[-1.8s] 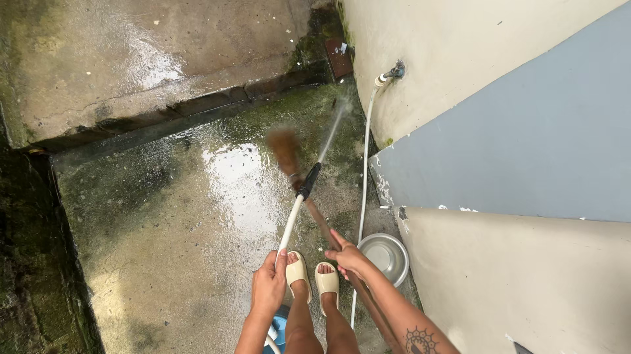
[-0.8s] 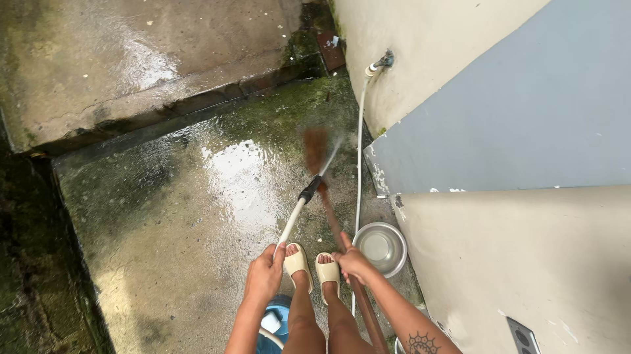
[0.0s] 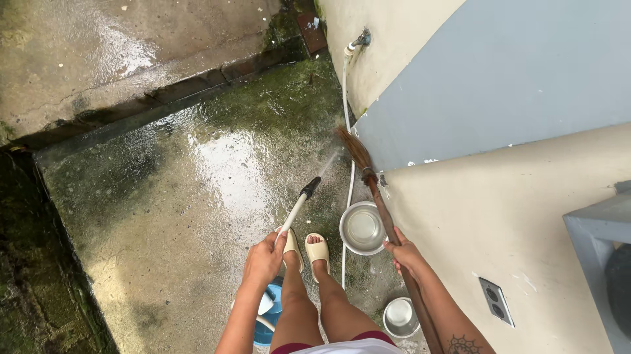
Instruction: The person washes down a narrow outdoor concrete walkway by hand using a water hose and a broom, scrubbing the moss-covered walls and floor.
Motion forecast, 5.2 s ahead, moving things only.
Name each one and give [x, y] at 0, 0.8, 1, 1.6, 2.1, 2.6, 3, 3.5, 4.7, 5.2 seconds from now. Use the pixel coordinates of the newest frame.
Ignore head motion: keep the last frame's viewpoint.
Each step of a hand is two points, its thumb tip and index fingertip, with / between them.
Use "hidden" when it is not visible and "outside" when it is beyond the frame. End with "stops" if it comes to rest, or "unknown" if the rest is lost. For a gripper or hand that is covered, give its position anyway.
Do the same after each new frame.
white hose with black spray nozzle: [302, 199] [297, 179] [279, 175] [196, 183] [183, 176] [174, 175] [161, 184] [168, 194] outside outside
stick broom with wooden handle: [385, 214] [359, 227] [356, 221] [267, 199] [273, 158] [295, 134] [235, 175] [245, 195] [162, 170] [76, 227]
left hand: [284, 231]/[281, 238] [286, 224]/[286, 236] [274, 221]/[276, 233] [200, 230]/[209, 241] [189, 223]/[198, 237] [178, 221]/[188, 233] [167, 231]/[177, 241] [170, 243]/[181, 253] outside/[20, 310] outside
right hand: [382, 242]/[396, 226] [375, 263]/[382, 270] [369, 254]/[374, 254] [284, 227]/[285, 200] [275, 188]/[280, 163] [294, 168]/[302, 144] [259, 210]/[260, 183] [272, 226]/[266, 198] [185, 201]/[184, 171] [108, 242]/[107, 217]

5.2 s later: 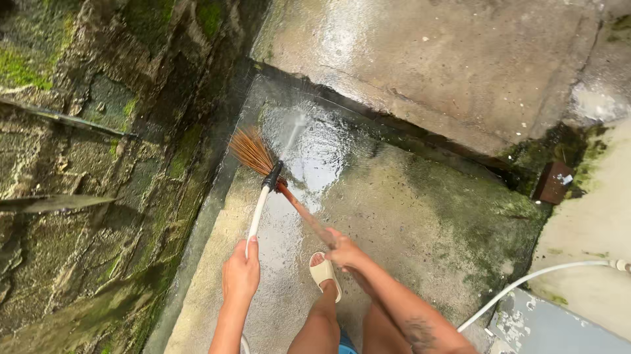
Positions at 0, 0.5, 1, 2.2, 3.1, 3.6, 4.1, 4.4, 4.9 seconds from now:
white hose with black spray nozzle: [264, 193] [362, 141] [375, 91] [304, 66] [275, 62] [276, 64] [281, 63] [274, 66] [272, 65]
stick broom with wooden handle: [308, 216] [551, 210] [522, 167] [442, 134] [448, 122] [343, 96] [408, 112] [329, 88] [434, 124]
left hand: [255, 237]/[255, 249] [341, 167]/[331, 182] [360, 119]/[353, 136] [286, 89]/[283, 106] [266, 90]/[267, 108] [269, 92]/[271, 110] [275, 89]/[275, 108] [273, 96]/[275, 114] [267, 93]/[267, 111]
right hand: [329, 257]/[330, 226] [573, 242]/[581, 247] [536, 184]/[543, 190] [459, 151]/[468, 158] [455, 122]/[474, 147] [353, 102]/[360, 110] [412, 113]/[423, 122] [344, 96]/[353, 105] [441, 130]/[448, 137]

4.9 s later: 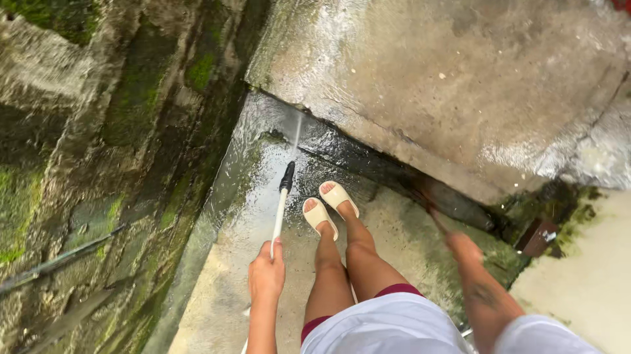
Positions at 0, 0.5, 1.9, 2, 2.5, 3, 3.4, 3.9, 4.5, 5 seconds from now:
white hose with black spray nozzle: [283, 195] [327, 203] [254, 237] [242, 242] [205, 268] [197, 292] [182, 327] outside outside outside
stick broom with wooden handle: [441, 226] [394, 207] [375, 192] [322, 170] [259, 120] [244, 109] [218, 211] [209, 209] [210, 223] [158, 339]
left hand: [278, 241]/[277, 248] [311, 246]/[306, 255] [265, 285]/[272, 288] [253, 289]/[258, 289] [237, 305]/[247, 305] [230, 319]/[246, 316] [213, 353]/[232, 348] outside outside outside
right hand: [447, 237]/[453, 243] [407, 229]/[414, 226] [381, 198]/[388, 210] [333, 175]/[342, 186] [260, 122]/[282, 113] [254, 103]/[267, 94] [223, 201]/[234, 184] [218, 205]/[231, 194] [218, 220]/[229, 217] [164, 329]/[172, 323]

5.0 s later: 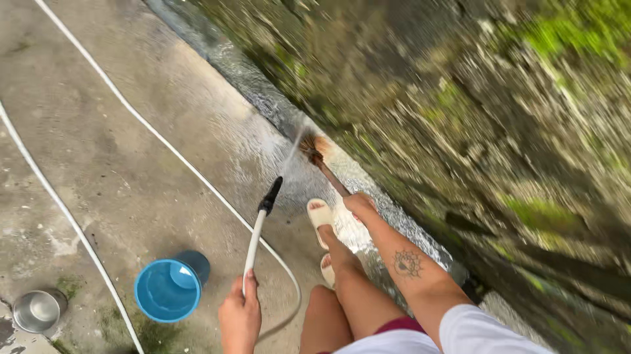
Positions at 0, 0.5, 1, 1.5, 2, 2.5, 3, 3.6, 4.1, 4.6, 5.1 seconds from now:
white hose with black spray nozzle: [261, 215] [219, 172] [161, 130] [66, 71] outside outside outside outside outside outside outside
stick broom with wooden handle: [336, 183] [435, 278] [265, 117] [354, 218] [193, 52] [210, 89] outside outside outside outside outside
left hand: [248, 270]/[252, 279] [210, 229]/[219, 243] [139, 178]/[152, 196] [30, 115]/[50, 140] outside outside outside outside outside outside outside
right hand: [349, 200]/[352, 210] [409, 243]/[419, 262] [279, 134]/[283, 144] [348, 223]/[352, 236] [199, 71]/[210, 79] [200, 94]/[202, 111] outside outside/[86, 7] outside outside outside

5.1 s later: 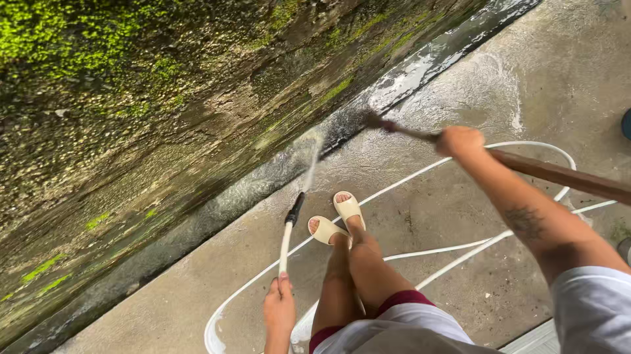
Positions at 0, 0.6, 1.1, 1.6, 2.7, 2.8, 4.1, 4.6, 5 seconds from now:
white hose with black spray nozzle: [288, 228] [265, 233] [215, 290] [126, 351] outside outside outside outside outside
stick broom with wooden handle: [422, 136] [323, 187] [399, 150] [188, 292] [147, 318] [163, 310] [196, 289] [96, 351] outside
left hand: [282, 276]/[288, 286] [267, 282]/[275, 292] [221, 339]/[229, 341] outside outside outside outside outside outside
right hand: [441, 143]/[451, 148] [342, 194]/[343, 188] [405, 161]/[417, 158] [205, 298]/[207, 287] [161, 319]/[169, 311] [174, 306]/[185, 303] [198, 303]/[219, 297] outside/[118, 343] outside

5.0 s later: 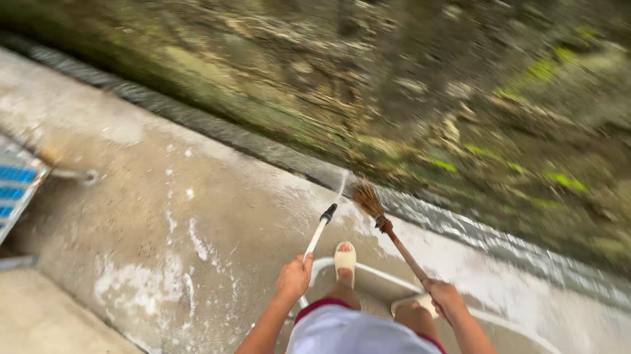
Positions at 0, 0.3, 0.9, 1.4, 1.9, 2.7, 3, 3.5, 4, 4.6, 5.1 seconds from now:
white hose with black spray nozzle: [322, 224] [404, 250] outside outside outside outside outside outside outside outside outside
stick broom with wooden handle: [409, 259] [465, 305] outside outside outside outside outside outside outside outside outside
left hand: [311, 257]/[307, 266] [377, 274]/[369, 272] outside/[531, 345] [602, 326]/[567, 311] outside outside outside outside outside outside outside
right hand: [423, 280]/[422, 287] [480, 346]/[474, 344] outside outside outside outside outside outside outside outside outside

